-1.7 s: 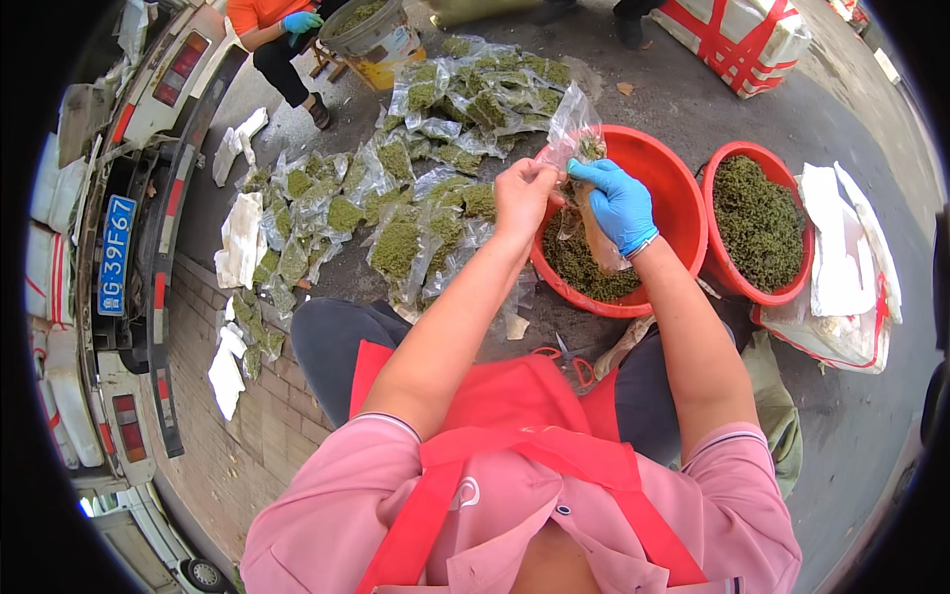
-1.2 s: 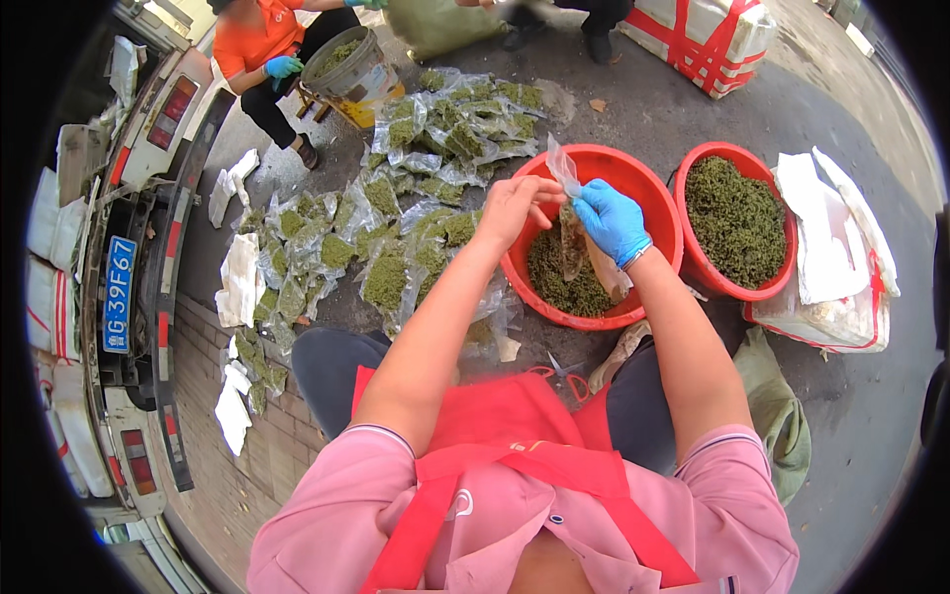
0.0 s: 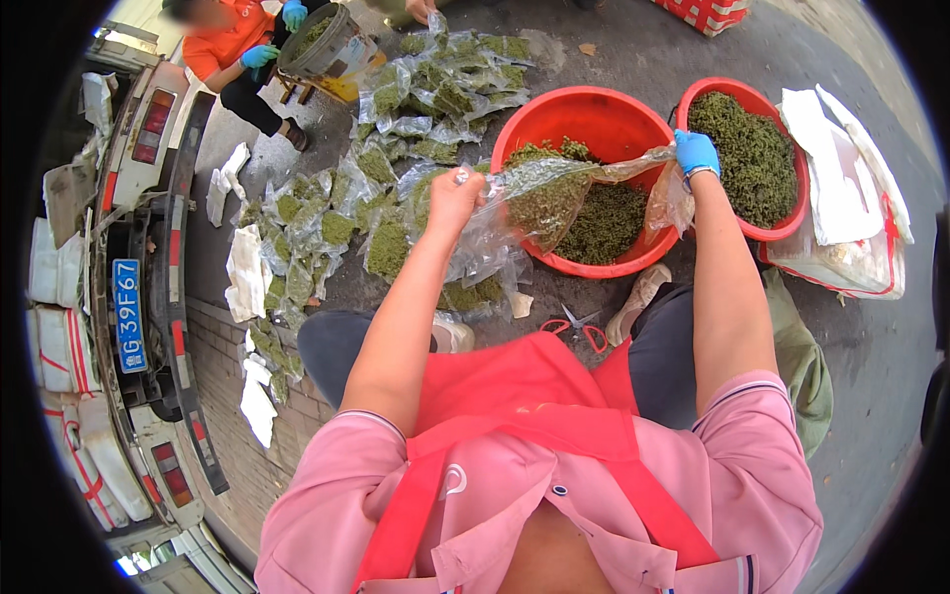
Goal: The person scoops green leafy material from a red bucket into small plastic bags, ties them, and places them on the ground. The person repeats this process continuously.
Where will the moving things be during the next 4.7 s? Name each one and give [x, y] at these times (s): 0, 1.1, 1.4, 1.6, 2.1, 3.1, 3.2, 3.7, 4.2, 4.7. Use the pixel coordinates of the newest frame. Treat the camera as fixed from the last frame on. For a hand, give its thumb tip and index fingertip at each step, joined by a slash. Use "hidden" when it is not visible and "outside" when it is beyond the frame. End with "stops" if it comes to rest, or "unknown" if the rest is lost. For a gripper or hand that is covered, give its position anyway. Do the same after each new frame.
bunch of empty clear plastic bags: [669, 203] [656, 213] [642, 223] [631, 228] [636, 226] [628, 216] [633, 215] [629, 195] [573, 205] [625, 210]
clear plastic packet of greens: [552, 196] [565, 195] [563, 168] [575, 157] [586, 166] [579, 181] [589, 189] [596, 168] hidden hidden
clear plastic packet of greens: hidden hidden hidden hidden hidden hidden hidden [429, 230] [486, 176] [568, 191]
left hand: [480, 176]/[480, 188] [525, 139]/[536, 145] [519, 121]/[530, 124] [550, 115]/[560, 120] [552, 118]/[560, 124] [470, 204]/[463, 204] [453, 215]/[439, 214] [417, 255]/[409, 256] [449, 155]/[446, 159] [578, 197]/[559, 170]
right hand: [676, 132]/[679, 141] [637, 144]/[631, 143] [584, 192]/[597, 168] [578, 186]/[587, 168] [593, 150]/[595, 157] [616, 144]/[617, 155] [617, 144]/[619, 155] [634, 146]/[625, 130] [548, 173]/[551, 136] [594, 146]/[594, 148]

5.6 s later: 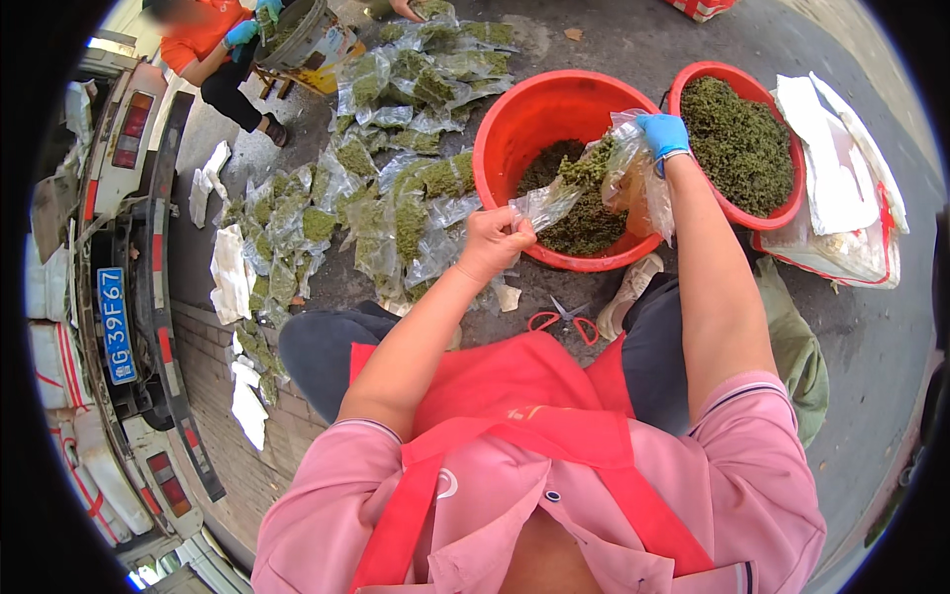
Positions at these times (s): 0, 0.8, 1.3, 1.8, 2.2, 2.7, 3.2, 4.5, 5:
bunch of empty clear plastic bags: [644, 190] [641, 199] [616, 217] [609, 187] [615, 179] [613, 183] [618, 178] [601, 123] [606, 133]
clear plastic packet of greens: [576, 181] [543, 209] [557, 182] [580, 156] hidden hidden hidden hidden hidden
left hand: [529, 227]/[522, 231] [487, 204]/[490, 220] [508, 145]/[521, 159] [549, 151]/[537, 163] [564, 194]/[555, 189] [526, 160]/[525, 156] [531, 198]/[524, 191] [535, 111]/[546, 117] [528, 94]/[546, 93]
right hand: [639, 123]/[640, 126] [625, 133]/[627, 140] [571, 173]/[573, 163] [605, 136]/[603, 139] [625, 122]/[614, 128] [630, 120]/[620, 127] [645, 124]/[633, 130] [648, 97]/[636, 94] [629, 104]/[623, 106]

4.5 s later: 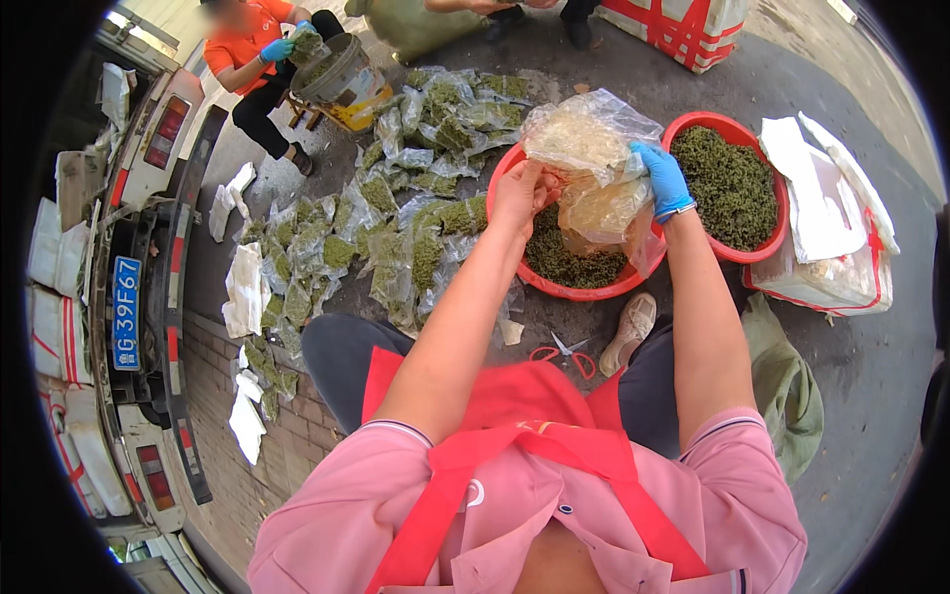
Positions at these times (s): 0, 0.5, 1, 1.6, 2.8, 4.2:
bunch of empty clear plastic bags: [597, 171] [600, 179] [599, 181] [600, 146] [592, 160] [608, 180]
left hand: [541, 160]/[551, 166] [536, 145]/[550, 144] [543, 138]/[551, 143] [560, 159]/[557, 139] [544, 157]/[545, 146] [551, 190]/[546, 179]
right hand: [636, 147]/[627, 146] [620, 154]/[616, 156] [613, 158]/[612, 163] [631, 143]/[629, 146] [628, 147]/[627, 156] [662, 149]/[652, 148]

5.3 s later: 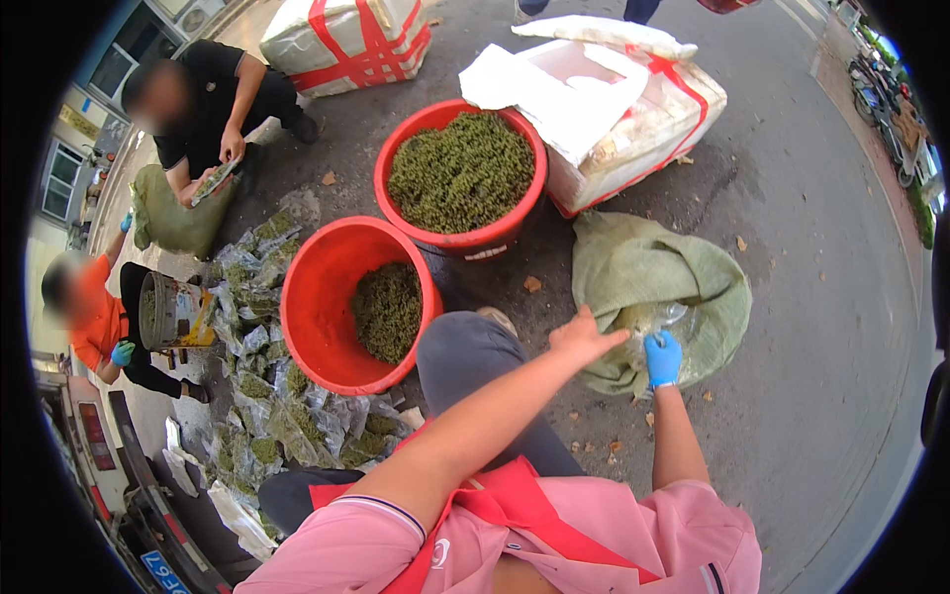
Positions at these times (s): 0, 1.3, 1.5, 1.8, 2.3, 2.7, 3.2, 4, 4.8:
clear plastic packet of greens: hidden [284, 428] [284, 428] [301, 422] [298, 439] [280, 440] [344, 370] [348, 360] [313, 357]
white foam box with red tape: [623, 119] [629, 174] [736, 252] stops
left hand: [628, 333]/[587, 310] [325, 359]/[324, 351] [315, 407]/[311, 407] [358, 430]/[339, 426] [299, 433]/[295, 432] [289, 422]/[284, 416] [331, 361]/[330, 371] [327, 352]/[331, 361] [293, 346]/[308, 339]
right hand: [651, 337]/[656, 344] [607, 283]/[626, 288] [378, 309]/[382, 299] [335, 351]/[338, 346] [331, 378]/[326, 366] [301, 389]/[289, 366] [361, 283]/[370, 288] [388, 274]/[395, 270] [355, 327]/[364, 322]

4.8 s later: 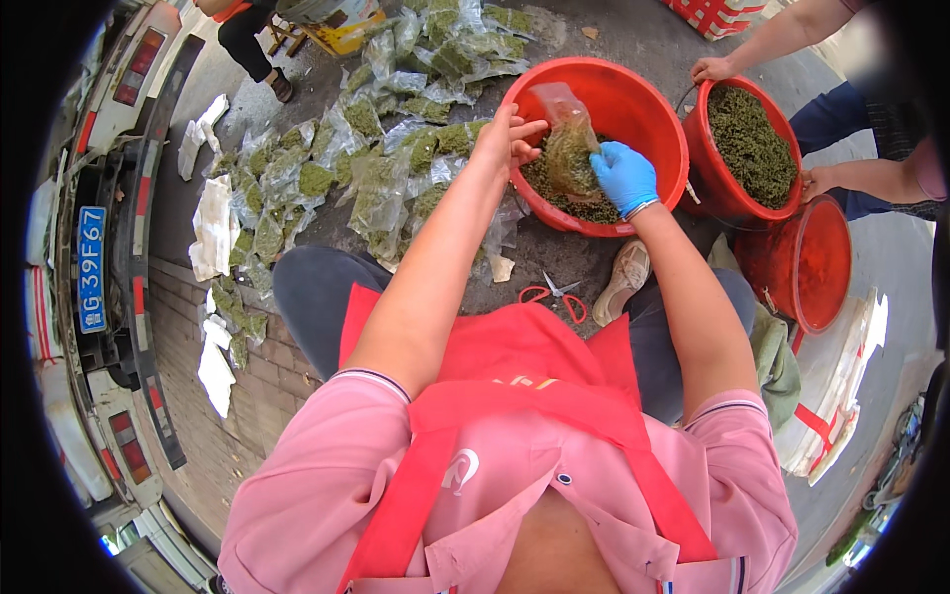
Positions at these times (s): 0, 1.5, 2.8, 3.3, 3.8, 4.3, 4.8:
clear plastic packet of greens: [568, 146] [597, 110] [630, 156] [587, 203] [634, 163] [637, 165] [666, 160]
clear plastic packet of greens: [374, 171] [376, 153] [571, 131] [549, 125] [572, 166] [590, 164] [561, 168]
left hand: [514, 114]/[525, 123] [359, 150]/[354, 155] [535, 82]/[504, 92] [545, 119]/[542, 125] [577, 142]/[566, 138] [579, 159]/[573, 164] [485, 129]/[482, 150]
right hand: [593, 159]/[599, 162] [628, 126]/[620, 116] [613, 113]/[620, 121] [569, 160]/[584, 160] [601, 120]/[601, 124] [627, 116]/[630, 126] [698, 134]/[693, 140]

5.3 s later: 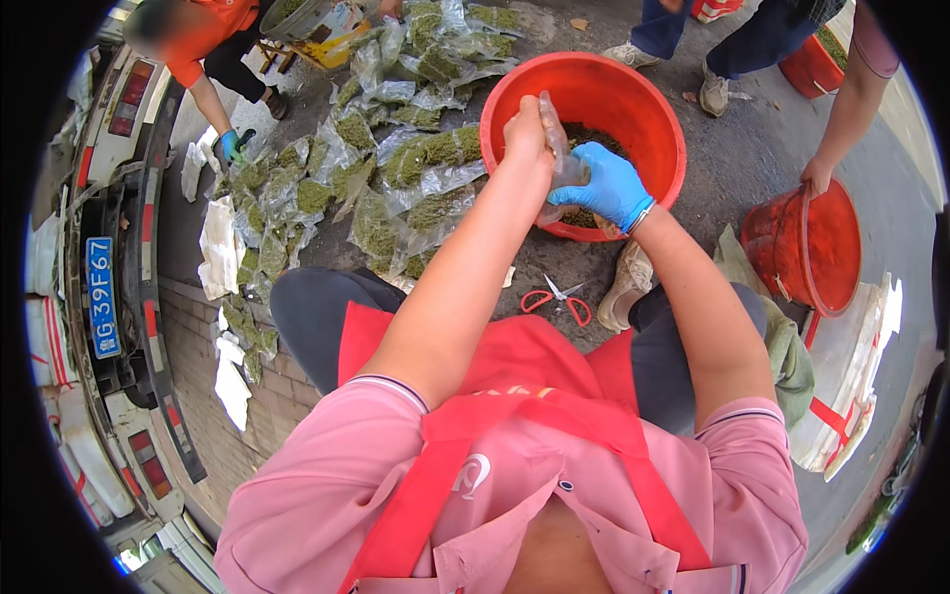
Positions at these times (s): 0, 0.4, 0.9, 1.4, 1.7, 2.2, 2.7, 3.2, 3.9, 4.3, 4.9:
clear plastic packet of greens: [644, 178] [624, 201] [632, 179] [644, 193] [636, 176] [620, 200] [631, 179] [637, 176] [638, 168] [625, 159] [608, 178]
clear plastic packet of greens: [558, 156] [578, 176] [576, 166] [581, 176] [550, 135] [555, 91] [576, 104] [591, 154] [597, 98] [588, 119] hidden
clear plastic packet of greens: hidden [403, 163] [403, 163] [403, 163] [403, 163] [403, 163] [403, 163] [403, 163] [403, 163] [451, 135] [519, 152]
left hand: [535, 98]/[547, 104] [533, 129]/[533, 136] [548, 145]/[544, 140] [556, 185]/[554, 158] [543, 143]/[538, 148] [556, 103]/[555, 108] [545, 100]/[545, 98] [564, 154]/[560, 151] [443, 204]/[441, 178] [435, 117]/[425, 119] [514, 121]/[521, 115]
right hand: [559, 174]/[575, 168] [609, 149]/[616, 147] [638, 118]/[627, 121] [643, 137]/[637, 144] [650, 115]/[644, 122] [598, 163]/[597, 136] [618, 136]/[617, 136] [642, 131]/[637, 135] [648, 127]/[645, 121] [614, 123]/[615, 115] [600, 126]/[597, 74]

